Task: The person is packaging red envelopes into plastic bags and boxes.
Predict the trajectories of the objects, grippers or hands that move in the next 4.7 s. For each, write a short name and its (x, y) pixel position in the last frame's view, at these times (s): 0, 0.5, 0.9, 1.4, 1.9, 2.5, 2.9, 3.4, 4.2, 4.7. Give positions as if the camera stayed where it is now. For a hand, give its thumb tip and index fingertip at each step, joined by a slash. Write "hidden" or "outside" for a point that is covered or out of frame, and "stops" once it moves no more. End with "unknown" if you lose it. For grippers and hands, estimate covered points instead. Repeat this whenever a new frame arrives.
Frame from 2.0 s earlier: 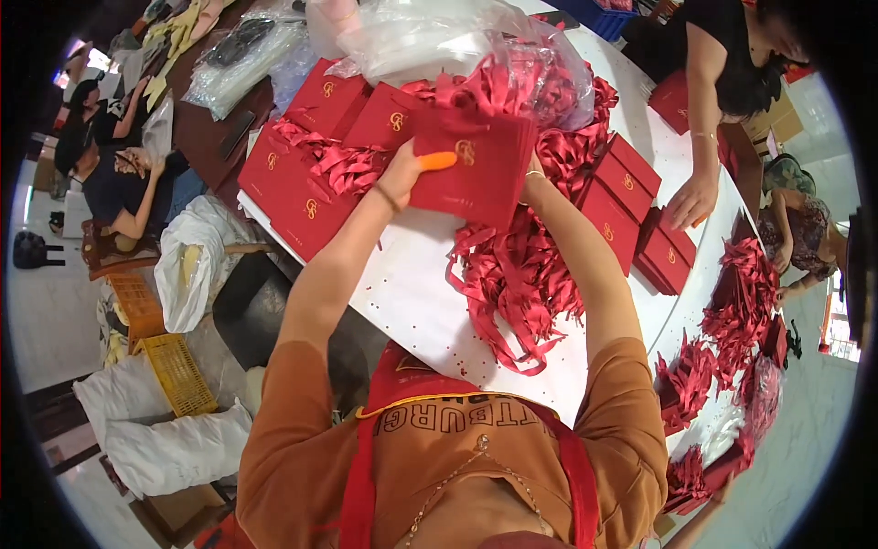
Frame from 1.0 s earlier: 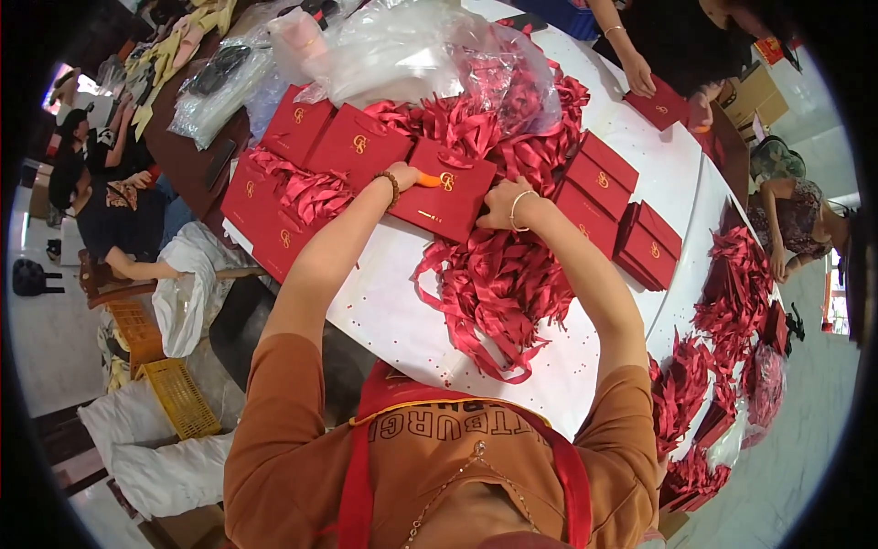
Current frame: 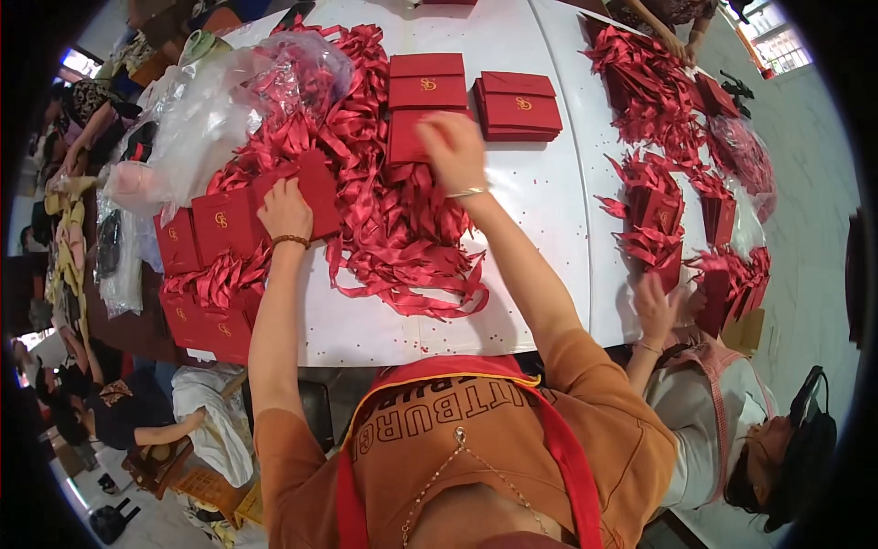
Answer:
stack of red gift bags with ribbon handles: (416, 140) (429, 139) (426, 139) (485, 203) (518, 237) (528, 251) (538, 258) (546, 276) (551, 272) (530, 317)
left hand: (299, 196)/(296, 177) (401, 158)/(386, 145) (385, 151)/(377, 146) (455, 190)/(425, 130) (500, 254)/(491, 205) (510, 269)/(500, 216) (515, 286)/(536, 212) (525, 283)/(548, 249) (544, 277)/(538, 234) (513, 312)/(510, 272)
right hand: (417, 137)/(421, 126) (452, 142)/(444, 151) (444, 152)/(438, 157) (522, 213)/(520, 186) (531, 264)/(558, 207) (528, 275)/(569, 220) (531, 273)/(545, 244) (535, 276)/(545, 259) (588, 278)/(575, 246) (562, 327)/(540, 288)

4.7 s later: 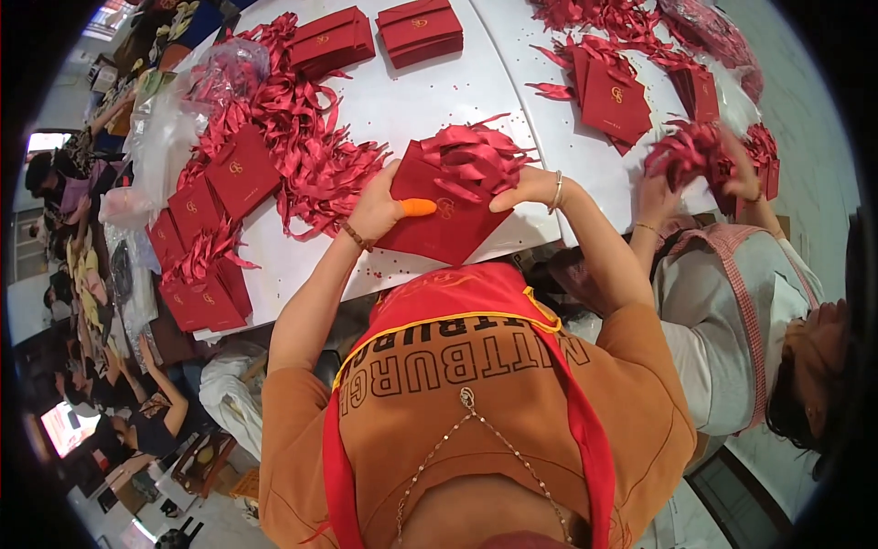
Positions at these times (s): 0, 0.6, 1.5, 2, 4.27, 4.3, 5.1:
stack of red gift bags with ribbon handles: (446, 203) (436, 201) (442, 182) (390, 101) (325, 261) (315, 268) (269, 264)
left hand: (434, 206)/(426, 169) (430, 215)/(410, 177) (449, 187)/(448, 169) (388, 99)/(385, 78) (317, 262)/(321, 232) (306, 271)/(310, 241) (266, 261)/(270, 245)
right hand: (491, 210)/(469, 180) (456, 144)/(452, 134) (510, 121)/(489, 114) (505, 70)/(502, 63) (395, 190)/(376, 210) (382, 198)/(367, 218) (300, 228)/(300, 226)

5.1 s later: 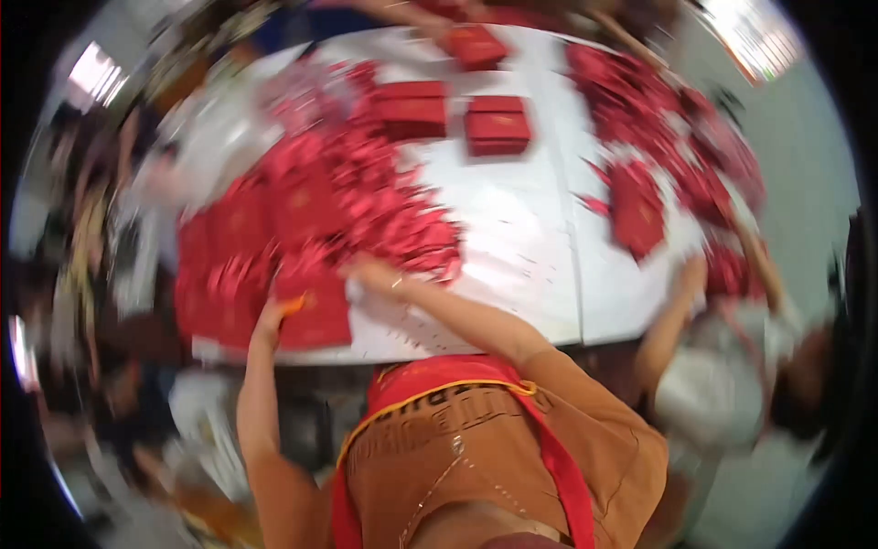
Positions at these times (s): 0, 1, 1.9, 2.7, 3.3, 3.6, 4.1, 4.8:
pile of loose red ribbons: (405, 231) (451, 259) (385, 161) (387, 164) (395, 183) stops
left hand: (304, 299)/(309, 284) (410, 280)/(391, 237) (403, 176)/(401, 150) (456, 187)/(460, 176) (530, 293)/(541, 280) (511, 369)/(526, 362) (415, 391)/(437, 376) (303, 315)/(315, 294)
right hand: (350, 278)/(346, 276) (471, 352)/(473, 340) (478, 385)/(482, 375) (441, 372)/(447, 365) (484, 410)/(483, 397) (530, 528)/(530, 508) (411, 464)/(402, 447) (355, 320)/(353, 314)

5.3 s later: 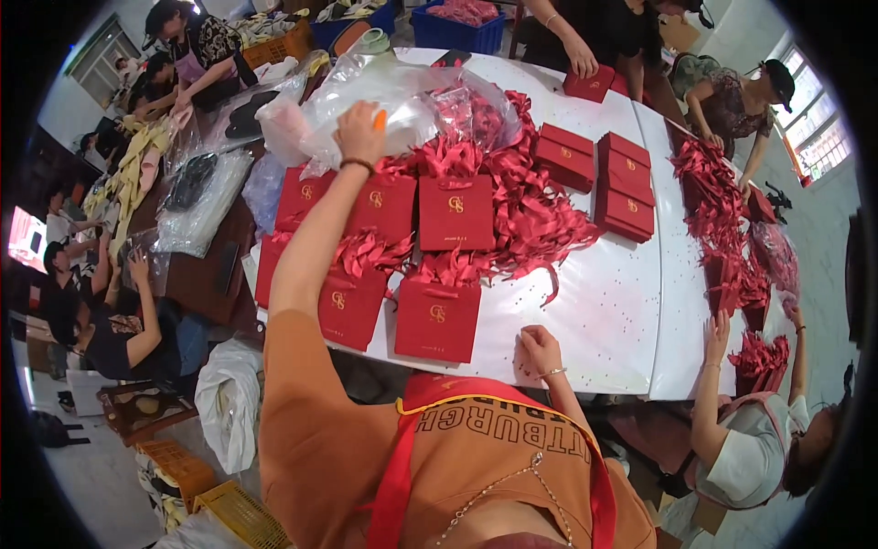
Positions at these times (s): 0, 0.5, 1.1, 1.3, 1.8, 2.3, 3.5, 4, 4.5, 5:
clear plastic bag: (377, 103) (361, 102) (391, 101) (385, 104) (410, 107) (438, 95) (545, 231) (526, 242) (535, 247) (535, 253)
left hand: (384, 118)/(376, 108) (344, 92)/(342, 93) (350, 81)/(349, 78) (359, 102)/(356, 92) (384, 143)/(378, 118) (406, 129)/(404, 100) (549, 296)/(545, 281) (423, 205)/(412, 195) (430, 185)/(429, 185) (414, 172)/(414, 157)
right hand: (524, 335)/(525, 331) (511, 331)/(513, 327) (512, 333)/(511, 329) (508, 334)/(508, 329) (508, 335)/(508, 330) (507, 336)/(508, 331) (581, 252)/(566, 243) (584, 283)/(585, 269) (585, 293)/(603, 277) (604, 284)/(599, 278)

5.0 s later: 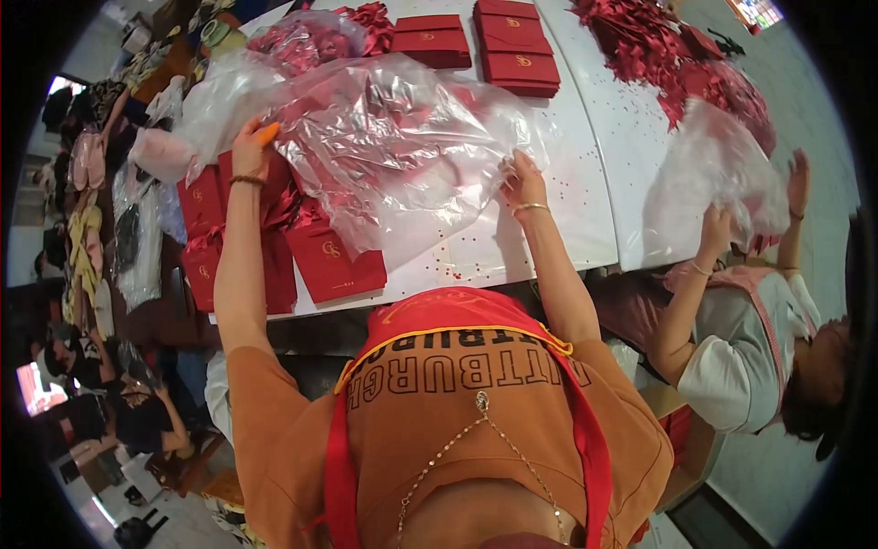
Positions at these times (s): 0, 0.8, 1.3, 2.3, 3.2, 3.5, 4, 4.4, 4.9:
clear plastic bag: (401, 148) (443, 183) (431, 177) (448, 186) (483, 171) (485, 175) (493, 165) (489, 170) (478, 166)
left hand: (271, 127)/(269, 114) (293, 210)/(290, 187) (285, 246)/(279, 220) (285, 229)/(289, 219) (398, 172)/(403, 172) (413, 179)/(414, 182) (409, 190)/(397, 187) (419, 188)/(418, 186) (425, 186)/(412, 184)
right hand: (518, 154)/(514, 150) (562, 162)/(560, 162) (555, 195)/(552, 199) (574, 211)/(587, 201) (423, 161)/(424, 167) (431, 150)/(435, 158) (411, 172)/(415, 169) (420, 162)/(426, 159) (432, 168)/(433, 151)

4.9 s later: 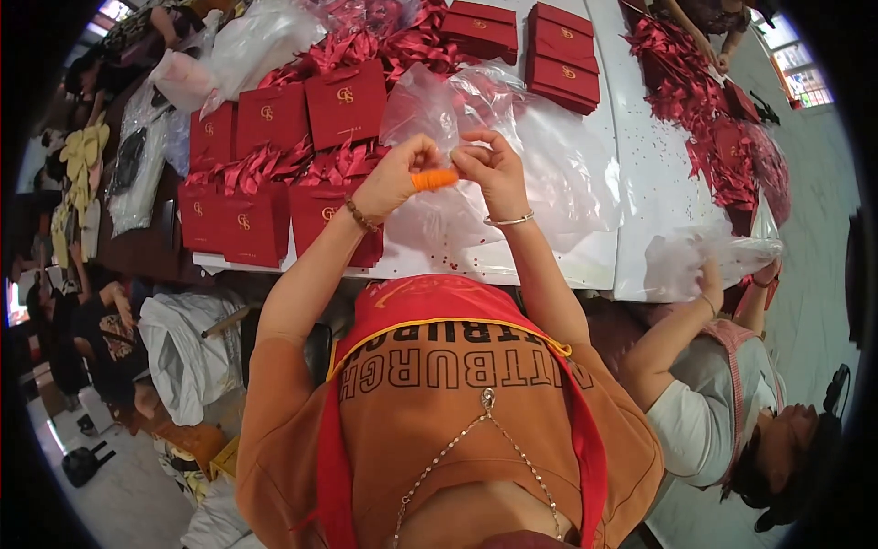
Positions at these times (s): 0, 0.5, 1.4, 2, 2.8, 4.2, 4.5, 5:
clear plastic bag: (505, 165) (505, 159) (513, 175) (488, 182) (497, 187) (474, 153) (470, 160) (448, 165)
left hand: (448, 172)/(435, 167) (428, 155)/(431, 162) (422, 155)/(428, 162) (430, 164)/(436, 175) (449, 191)/(432, 188) (395, 160)/(410, 156) (390, 179)/(410, 141) (392, 170)/(397, 161)
right hand: (459, 155)/(463, 139) (456, 162)/(460, 145) (447, 174)/(445, 171) (450, 166)/(445, 162) (456, 162)/(457, 169) (442, 206)/(450, 176) (470, 194)/(469, 186) (474, 201)/(480, 180)

